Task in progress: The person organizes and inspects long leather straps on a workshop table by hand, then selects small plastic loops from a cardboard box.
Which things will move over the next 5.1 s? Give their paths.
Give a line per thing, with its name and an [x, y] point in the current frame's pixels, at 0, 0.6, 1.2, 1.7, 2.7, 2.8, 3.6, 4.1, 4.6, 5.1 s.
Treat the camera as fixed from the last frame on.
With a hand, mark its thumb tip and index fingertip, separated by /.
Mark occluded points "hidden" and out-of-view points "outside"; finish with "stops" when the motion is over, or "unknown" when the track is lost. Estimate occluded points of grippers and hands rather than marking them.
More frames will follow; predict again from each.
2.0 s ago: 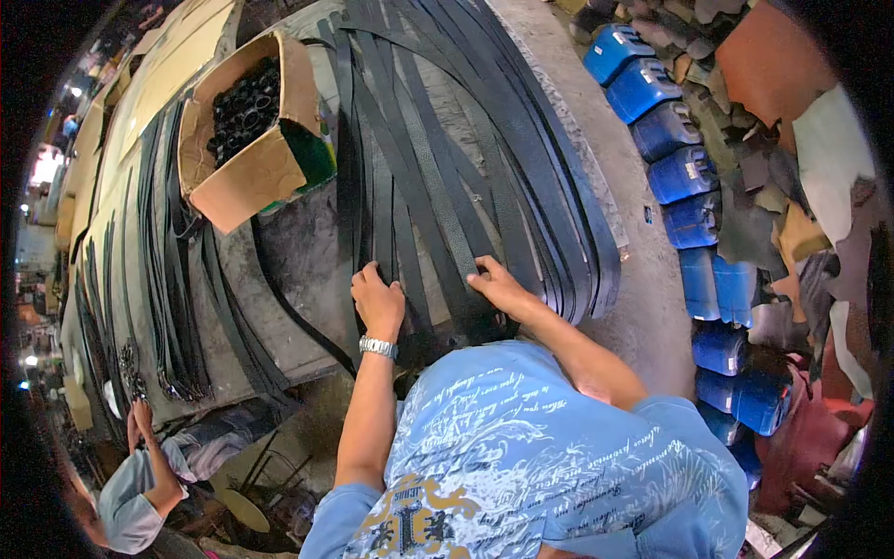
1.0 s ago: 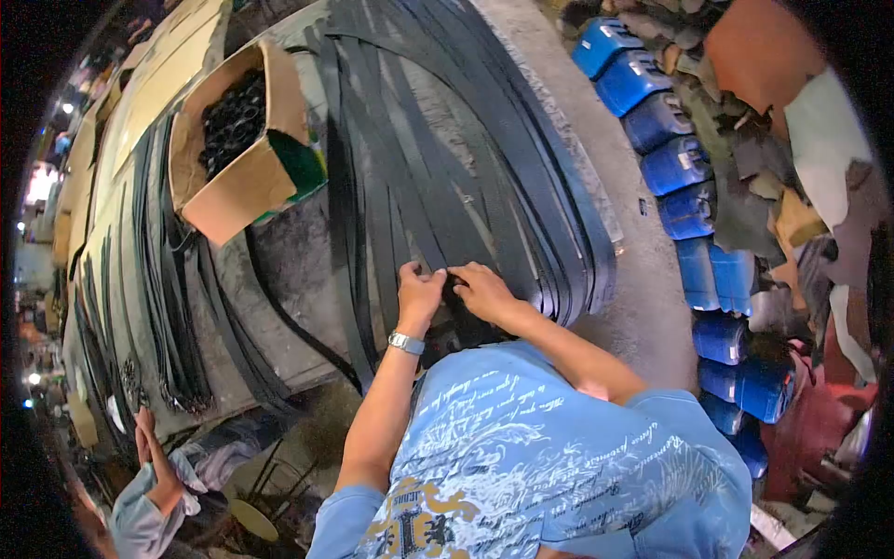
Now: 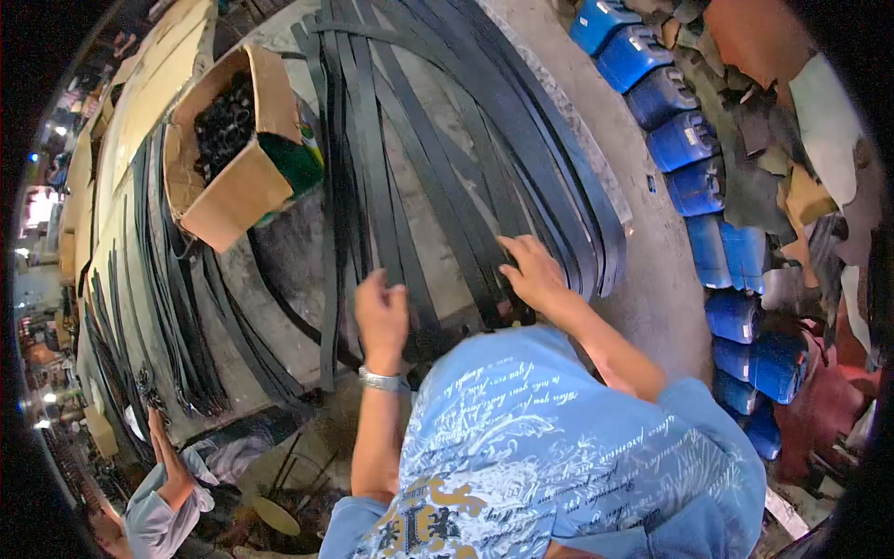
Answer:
wide black leather strap: hidden hidden hidden [483, 186] [493, 180] [494, 172] [459, 197] [443, 198] [490, 200] [445, 157]
left hand: [399, 289]/[381, 272] [516, 263]/[504, 243] [522, 255]/[506, 239] [502, 221]/[513, 246] [498, 221]/[506, 234] [513, 222]/[519, 245] [477, 339]/[449, 328] [397, 436]/[385, 429] [406, 430]/[391, 423] [385, 410]/[369, 393]
right hand: [504, 271]/[505, 240] [558, 240]/[564, 219] [558, 242]/[574, 217] [535, 272]/[543, 235] [562, 248]/[574, 216] [550, 254]/[560, 218] [456, 160]/[461, 146] [458, 71]/[475, 55] [539, 17]/outside outside

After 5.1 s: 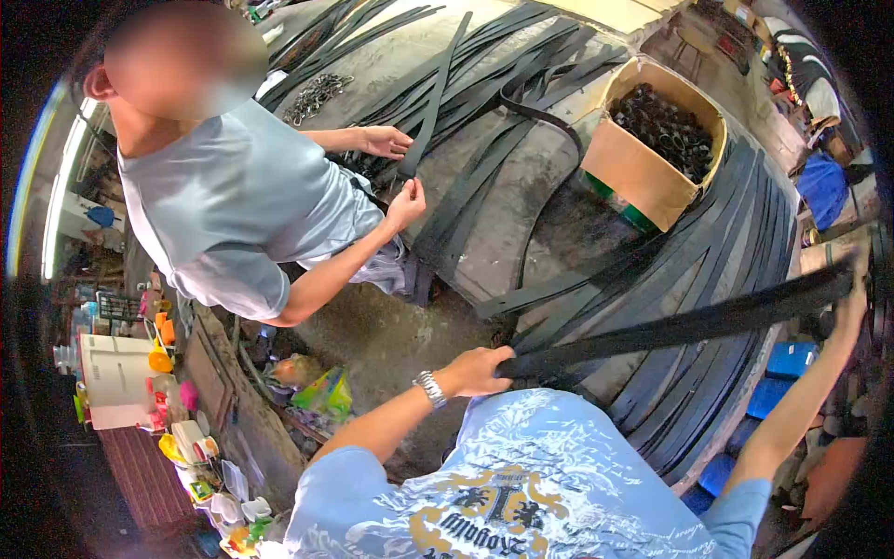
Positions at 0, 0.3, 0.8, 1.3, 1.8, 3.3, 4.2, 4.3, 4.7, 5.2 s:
wide black leather strap: [691, 326] [657, 308] [659, 307] [676, 303] stops
black leather strap with metal hook: [436, 95] [436, 95] [436, 95] [436, 95] [436, 95] [450, 155] [515, 205] [533, 226] [561, 279] [561, 282]
left hand: [510, 385]/[511, 360] [535, 366]/[540, 332] [534, 326]/[540, 307] [532, 289]/[536, 272] [533, 295]/[537, 280] [486, 220]/[489, 234] [533, 225]/[535, 229] [518, 193]/[522, 200] [491, 166]/[497, 170] [501, 179]/[496, 171]
right hand: [849, 267]/[857, 264] [718, 311]/[743, 303] [629, 363]/[648, 336] [629, 363]/[649, 337] [630, 364]/[650, 338] [617, 323]/[635, 301] [603, 363]/[606, 361] [621, 392]/[623, 389] [658, 493]/[661, 493] [662, 500]/[663, 502]

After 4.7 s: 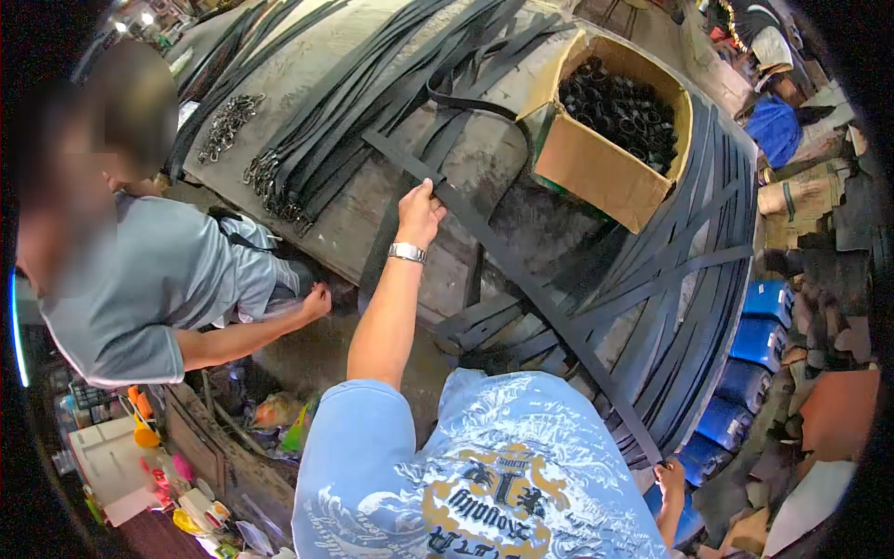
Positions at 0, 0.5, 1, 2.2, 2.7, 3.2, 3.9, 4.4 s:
black leather strap with metal hook: [524, 282] [521, 281] [519, 282] [504, 284] [510, 268] [531, 252] [508, 261] [572, 280]
left hand: [429, 180]/[436, 182] [443, 196]/[436, 186] [447, 198]/[426, 189] [419, 191]/[406, 180] [388, 138]/[384, 124] [356, 102]/[360, 104] [400, 162]/[396, 169] [523, 259]/[526, 261]
right hand: [657, 467]/[659, 466] [662, 473]/[664, 475] [661, 473]/[663, 473] [642, 465]/[646, 466] [633, 464]/[639, 464] [616, 449]/[616, 442] [628, 431]/[629, 420] [622, 432]/[623, 414]

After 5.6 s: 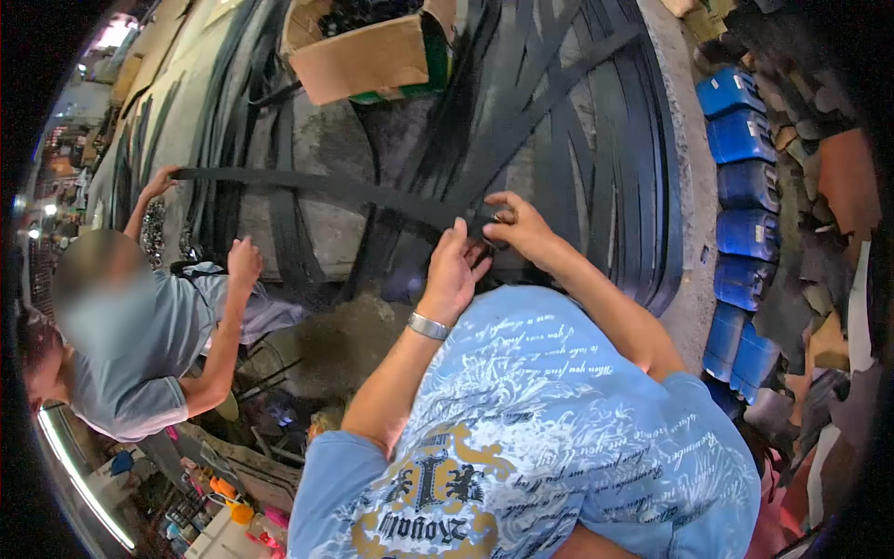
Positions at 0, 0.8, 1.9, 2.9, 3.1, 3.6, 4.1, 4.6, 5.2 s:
wide black leather strap: [528, 116] [528, 116] [543, 106] [552, 122] [556, 127] [553, 134] [551, 138] stops
black leather strap with metal hook: [342, 187] [200, 179] [200, 179] hidden hidden hidden hidden hidden hidden
black leather strap: hidden hidden hidden [499, 117] [497, 124] [458, 123] [449, 147] stops
left hand: [469, 230]/[468, 232] [306, 250]/[264, 252] [482, 214]/[466, 195] [532, 256]/[521, 246] [475, 241]/[452, 210] [421, 207]/[419, 216] [475, 238]/[470, 229] [427, 231]/[411, 210] [426, 232]/[408, 216]
right hand: [486, 233]/[487, 204] [561, 236]/[572, 202] [581, 251]/[585, 239] [536, 225]/[530, 233] [528, 232]/[525, 238] stops

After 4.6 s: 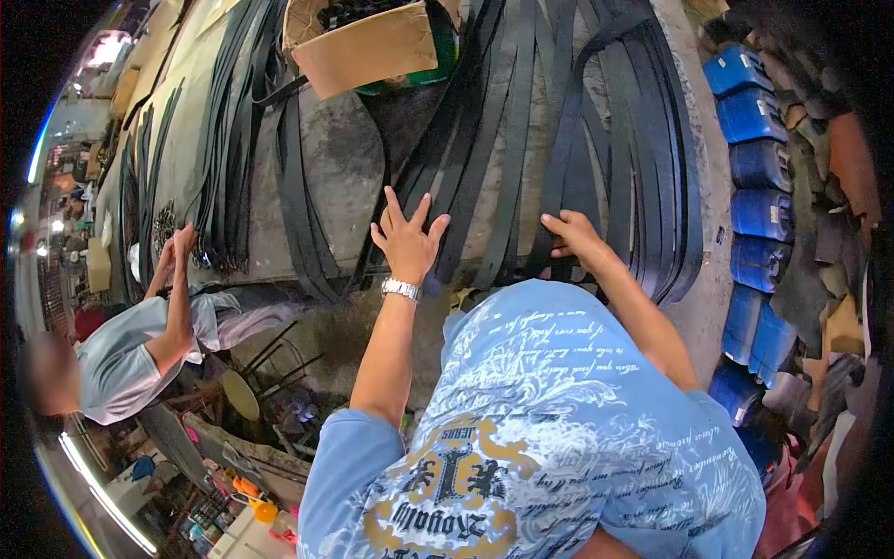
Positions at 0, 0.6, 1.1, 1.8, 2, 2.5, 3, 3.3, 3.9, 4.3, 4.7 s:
wide black leather strap: [566, 126] [563, 126] [576, 90] [631, 148] [708, 248] [576, 318] [491, 92] [491, 98] hidden hidden hidden
left hand: [445, 221]/[427, 200] [444, 222]/[425, 206] [541, 257]/[533, 259] [433, 353]/[430, 359] [434, 351]/[430, 346] [421, 337]/[420, 326] [454, 220]/[448, 203] [459, 223]/[454, 209] [384, 9]/outside outside outside
right hand: [542, 216]/[548, 230] [543, 218]/[547, 231] [544, 175]/[535, 166] [752, 13]/[735, 9] unknown

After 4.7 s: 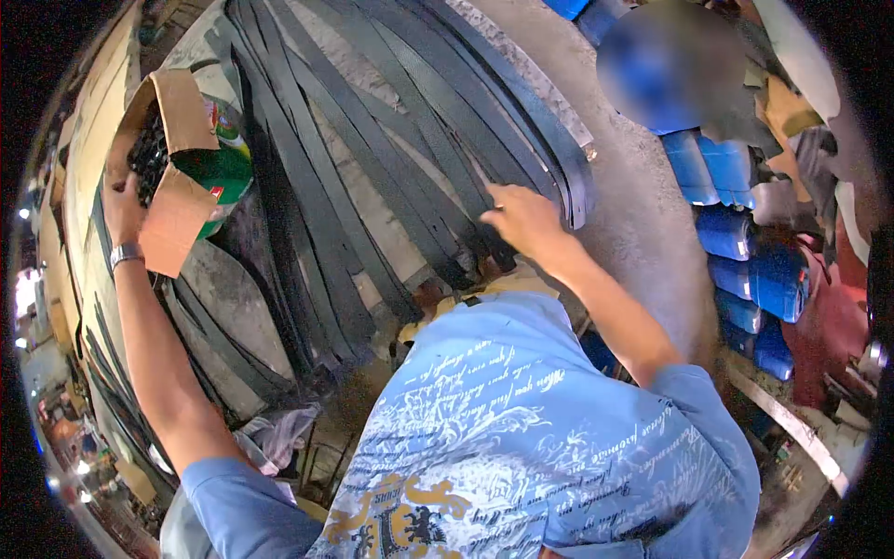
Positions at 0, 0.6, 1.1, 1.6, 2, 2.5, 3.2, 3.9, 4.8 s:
black leather strap: [440, 119] [460, 111] [483, 89] [462, 105] [481, 114] [480, 111] [428, 100] stops
long black leather strap: hidden hidden hidden hidden [378, 171] [378, 171] [376, 171] [356, 160] [347, 201]
left hand: [131, 174]/[123, 180] [489, 235]/[455, 233] [493, 208]/[454, 204] [507, 166]/[501, 171] [424, 247]/[395, 226] [397, 258]/[364, 241] [397, 233]/[373, 233] [407, 255]/[385, 250] [416, 333]/[404, 339]
right hand: [490, 217]/[497, 194] [480, 205]/[484, 186] [548, 149]/[546, 123] [528, 192]/[517, 170] [568, 172]/[561, 146] [568, 184]/[560, 153] [439, 251]/[431, 241] [420, 259]/[413, 248] [334, 196]/[334, 202]

